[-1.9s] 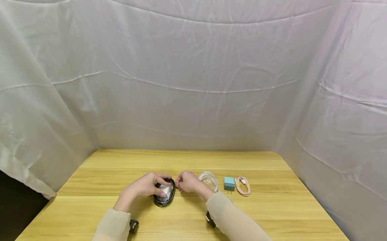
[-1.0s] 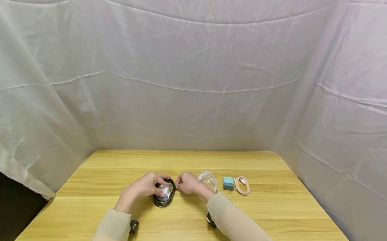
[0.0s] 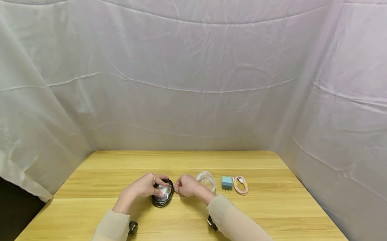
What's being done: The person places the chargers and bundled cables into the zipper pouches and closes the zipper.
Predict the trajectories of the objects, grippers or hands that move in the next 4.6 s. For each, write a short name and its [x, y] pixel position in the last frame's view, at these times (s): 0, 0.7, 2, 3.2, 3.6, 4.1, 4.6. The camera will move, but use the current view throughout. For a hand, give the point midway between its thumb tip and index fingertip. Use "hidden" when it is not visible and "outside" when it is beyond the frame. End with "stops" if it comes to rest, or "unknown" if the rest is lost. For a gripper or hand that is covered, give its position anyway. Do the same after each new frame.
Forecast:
right hand: [179, 192] [179, 193] [180, 198] [176, 203] [175, 205] [176, 203] [177, 199]

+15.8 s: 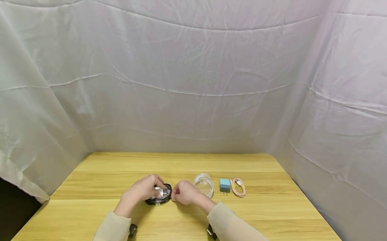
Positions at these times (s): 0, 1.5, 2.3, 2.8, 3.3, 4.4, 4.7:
right hand: [175, 200] [176, 193] [176, 192] [176, 192] stops

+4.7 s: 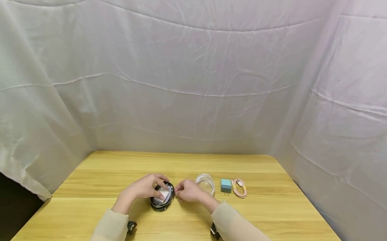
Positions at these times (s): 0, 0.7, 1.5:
black zipper pouch with clear window: [163, 196] [162, 196] [166, 179]
left hand: [167, 194] [160, 193] [165, 177]
right hand: [176, 195] [170, 194] [173, 175]

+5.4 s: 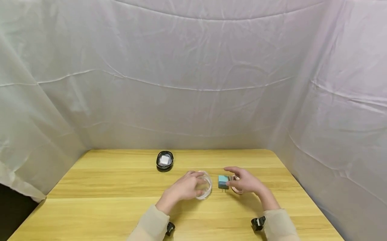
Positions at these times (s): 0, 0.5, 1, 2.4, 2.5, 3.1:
coiled pink cable: [236, 186] [236, 186] [237, 185] [239, 184] [238, 183] [229, 179]
right hand: [226, 176] [233, 184] [234, 187] [235, 183] [234, 181] [224, 178]

